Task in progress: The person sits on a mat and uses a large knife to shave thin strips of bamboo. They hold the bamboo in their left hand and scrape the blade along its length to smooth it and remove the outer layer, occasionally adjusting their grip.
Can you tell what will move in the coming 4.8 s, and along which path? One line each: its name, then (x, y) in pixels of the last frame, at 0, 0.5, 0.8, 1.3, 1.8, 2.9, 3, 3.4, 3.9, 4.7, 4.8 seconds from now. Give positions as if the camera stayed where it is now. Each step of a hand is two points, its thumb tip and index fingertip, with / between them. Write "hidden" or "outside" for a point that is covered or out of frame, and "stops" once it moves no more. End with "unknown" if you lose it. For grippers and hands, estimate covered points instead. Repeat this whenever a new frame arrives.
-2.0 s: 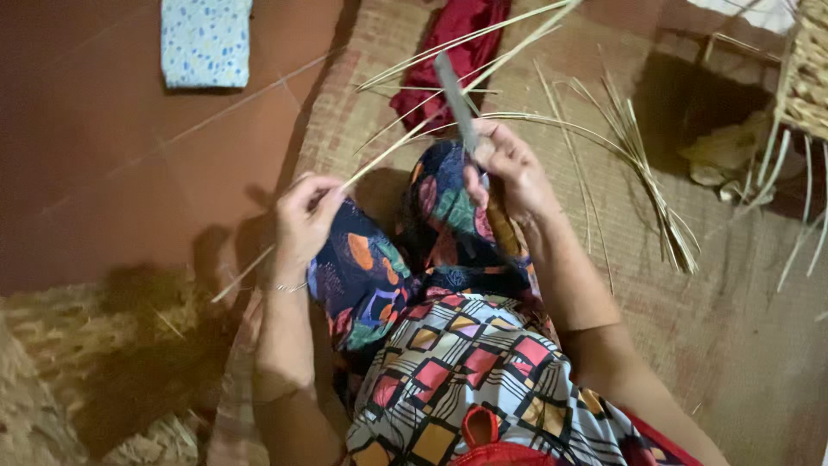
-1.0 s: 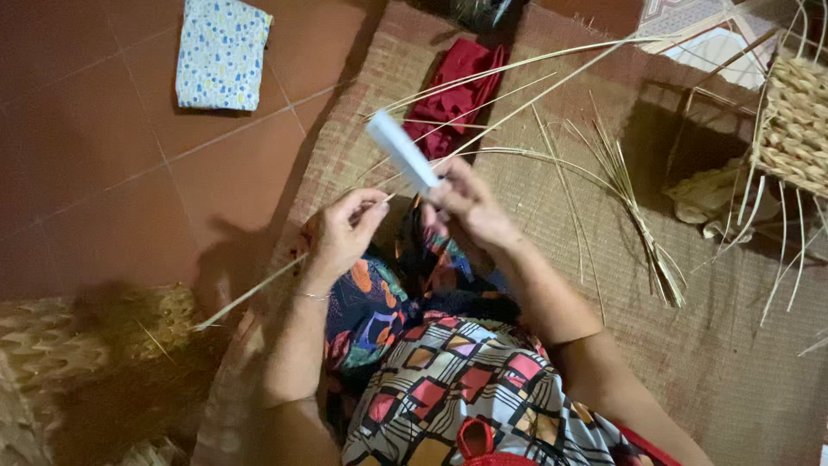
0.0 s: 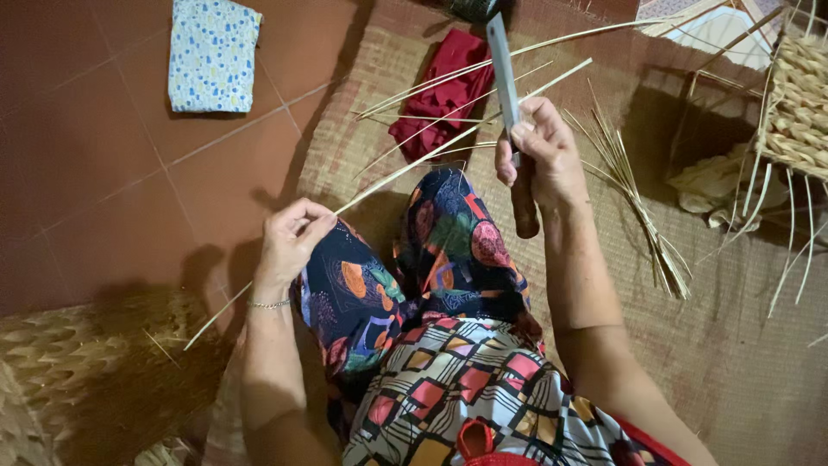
large knife with wooden handle: (514, 127) (495, 134) (574, 94) (418, 190) (417, 185) (455, 143) (459, 137) (439, 151) (476, 128) (480, 136) (451, 147)
thin bamboo strip: (382, 184) (347, 208) (318, 203) (417, 158) (420, 155) (408, 159) (405, 161) (377, 185) (347, 210) (51, 122) (29, 198)
left hand: (333, 219)/(332, 218) (344, 213)/(344, 213) (317, 206)/(318, 205) (384, 183)/(388, 176) (379, 190)/(378, 188) (341, 216)/(345, 210) (335, 221)/(339, 215) (354, 215)/(355, 204) (341, 220)/(342, 216) (86, 103)/(74, 101) (78, 139)/(54, 138)
right hand: (514, 127)/(517, 112) (498, 131)/(496, 125) (576, 81)/(571, 71) (417, 186)/(409, 175) (419, 180)/(411, 166) (454, 145)/(452, 130) (460, 136)/(459, 123) (436, 149)/(438, 138) (479, 128)/(477, 118) (483, 134)/(468, 111) (452, 148)/(431, 120)

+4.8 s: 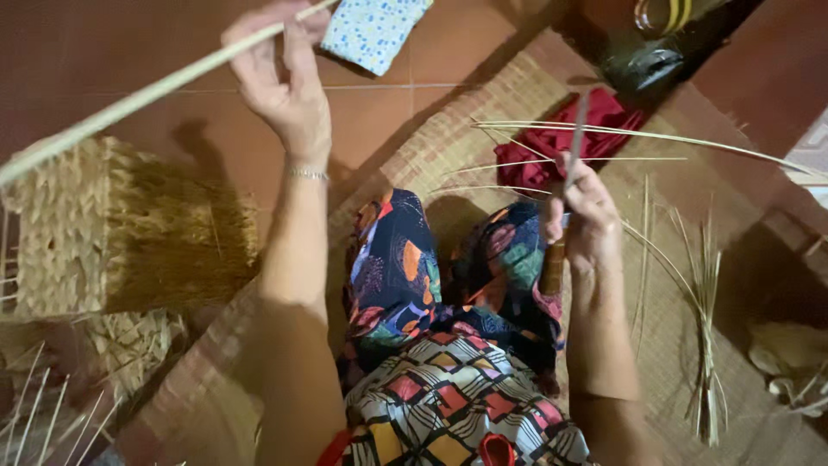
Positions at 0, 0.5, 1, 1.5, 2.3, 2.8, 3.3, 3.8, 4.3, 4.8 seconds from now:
large knife with wooden handle: (568, 189) (494, 148) (526, 150) (453, 191) (519, 151) (508, 170) (588, 152) (672, 149) (705, 172) (538, 194)
thin bamboo strip: (233, 52) (481, 106) (505, 110) (552, 135) (543, 133) (524, 149) (503, 151) (471, 162) (310, 59) (148, 68)
left hand: (295, 25)/(280, 15) (418, 129)/(420, 122) (378, 130)/(375, 109) (419, 180)/(421, 176) (365, 185)/(369, 183) (414, 183)/(416, 181) (367, 181)/(370, 178) (342, 189)/(344, 186) (301, 104)/(301, 102) (249, 75)/(256, 65)
right hand: (572, 190)/(560, 157) (498, 144)/(491, 101) (528, 152)/(531, 101) (453, 189)/(445, 173) (522, 152)/(516, 141) (514, 170)/(505, 157) (592, 151)/(589, 141) (675, 149)/(667, 130) (723, 159)/(714, 133) (542, 179)/(529, 148)

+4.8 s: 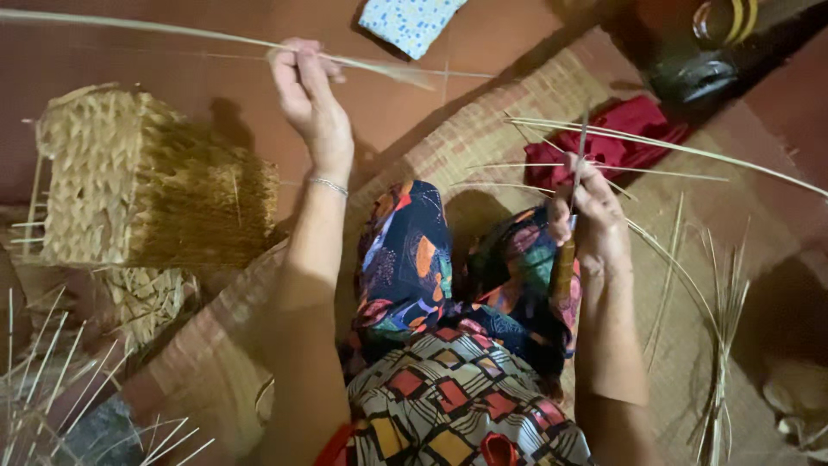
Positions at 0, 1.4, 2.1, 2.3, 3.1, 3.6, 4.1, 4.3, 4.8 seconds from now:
large knife with wooden handle: (573, 207) (662, 206) (582, 190) (578, 188) (599, 227) (611, 240) (602, 247) (591, 250) (590, 254)
thin bamboo strip: (213, 35) (420, 97) (382, 131) (394, 141) (447, 142) (453, 131) (443, 128) (464, 143) (462, 140)
left hand: (307, 53)/(313, 45) (345, 75)/(343, 62) (519, 148)/(508, 119) (530, 137)/(523, 134) (550, 160)/(557, 155) (569, 177)/(556, 173) (567, 178)/(562, 177) (581, 196)/(581, 187) (574, 198)/(574, 193)
right hand: (580, 192)/(570, 159) (699, 194)/(663, 180) (609, 175)/(575, 153) (595, 180)/(574, 153) (625, 224)/(607, 176) (649, 228)/(613, 180) (634, 245)/(598, 199) (625, 242)/(583, 205) (625, 252)/(572, 206)

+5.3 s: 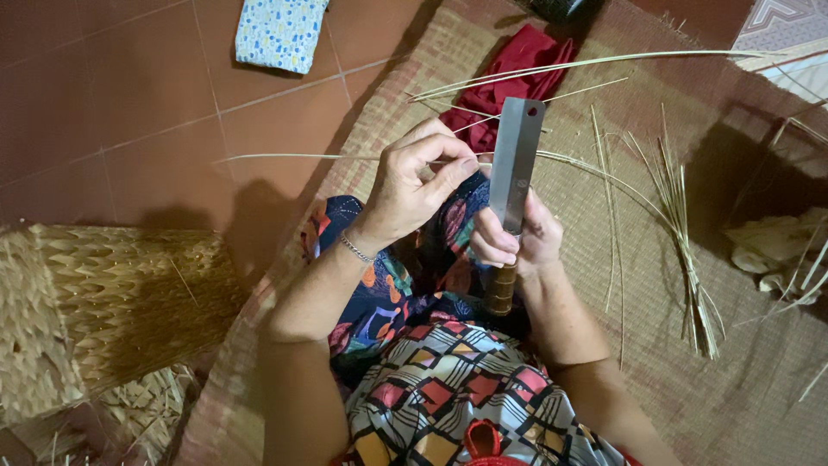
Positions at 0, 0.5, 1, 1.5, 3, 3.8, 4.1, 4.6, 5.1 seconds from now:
large knife with wooden handle: (508, 207) (509, 208) (510, 207) (505, 208) (496, 202) (506, 221) (507, 369) (612, 361) (718, 353)
thin bamboo strip: (349, 157) (351, 157) (340, 156) (317, 148) (322, 187) (393, 190) (391, 242) (456, 296) (490, 327)
left hand: (473, 159)/(470, 159) (473, 160)/(470, 159) (479, 160)/(474, 160) (474, 164)/(466, 165) (445, 169)/(443, 170) (470, 188)/(466, 186) (468, 329)/(462, 328) (546, 462)/(521, 451) (534, 371)/(524, 333)
right hand: (539, 193)/(480, 167) (540, 195)/(484, 162) (539, 196)/(490, 168) (535, 191)/(482, 183) (523, 186)/(468, 172) (536, 196)/(481, 196) (567, 362)/(521, 380) outside (737, 377)/(670, 407)

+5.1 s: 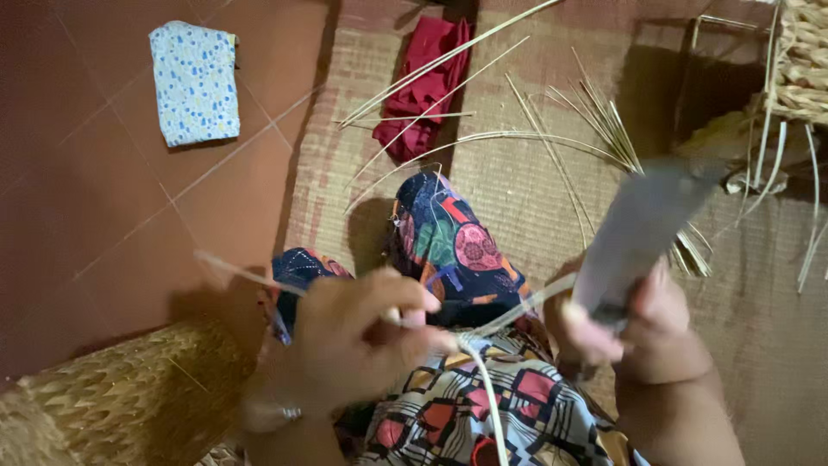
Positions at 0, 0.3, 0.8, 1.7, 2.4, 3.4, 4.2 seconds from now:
large knife with wooden handle: (621, 259) (672, 179) (695, 140) (562, 174) (616, 166) (661, 191) (585, 162)
thin bamboo strip: (395, 315) (445, 263) (474, 202) (540, 172) (560, 142) (557, 140) (570, 139)
left hand: (447, 341)/(423, 309) (443, 269)/(433, 258) (469, 199)/(464, 195) (537, 166)/(512, 158) (547, 140)/(538, 137) (535, 139)/(535, 139) (551, 140)/(547, 142)
right hand: (643, 276)/(596, 328) (717, 189)/(637, 252) (746, 140)/(675, 174) (584, 175)/(550, 173) (649, 151)/(597, 147) (702, 166)/(658, 159) (603, 145)/(575, 155)

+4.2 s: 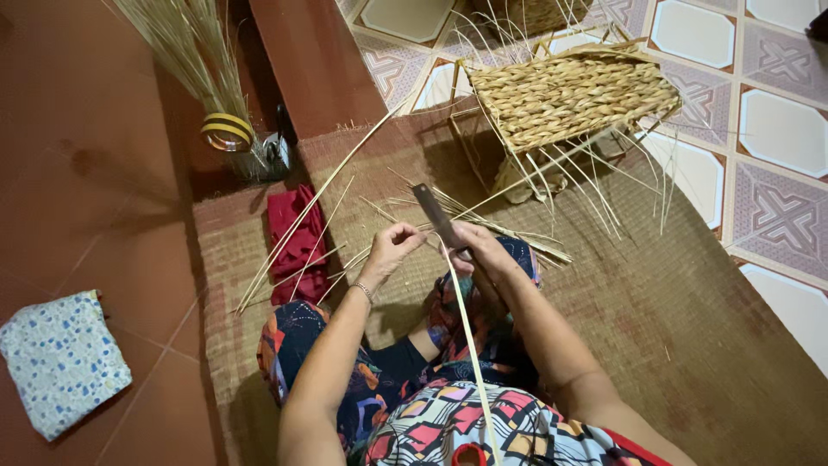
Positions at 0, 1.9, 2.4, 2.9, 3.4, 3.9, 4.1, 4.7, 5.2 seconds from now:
large knife with wooden handle: (453, 242) (417, 276) (412, 283) (434, 285) (427, 256) (427, 247) (428, 243) (409, 234) (404, 240)
thin bamboo strip: (433, 230) hidden hidden hidden (355, 225) (354, 228) (354, 230) (351, 234) (352, 239)
long curved bamboo strips: (336, 172) (336, 172) (336, 172) (336, 172) (336, 172) (336, 172) (336, 172) (291, 234) (285, 243)
right hand: (455, 226)/(443, 240) (405, 258)/(396, 268) (404, 274)/(399, 281) (423, 259)/(412, 254) (424, 248)/(413, 241) (422, 235)/(420, 237) (426, 234)/(425, 234) (406, 226)/(404, 227) (399, 228)/(399, 233)

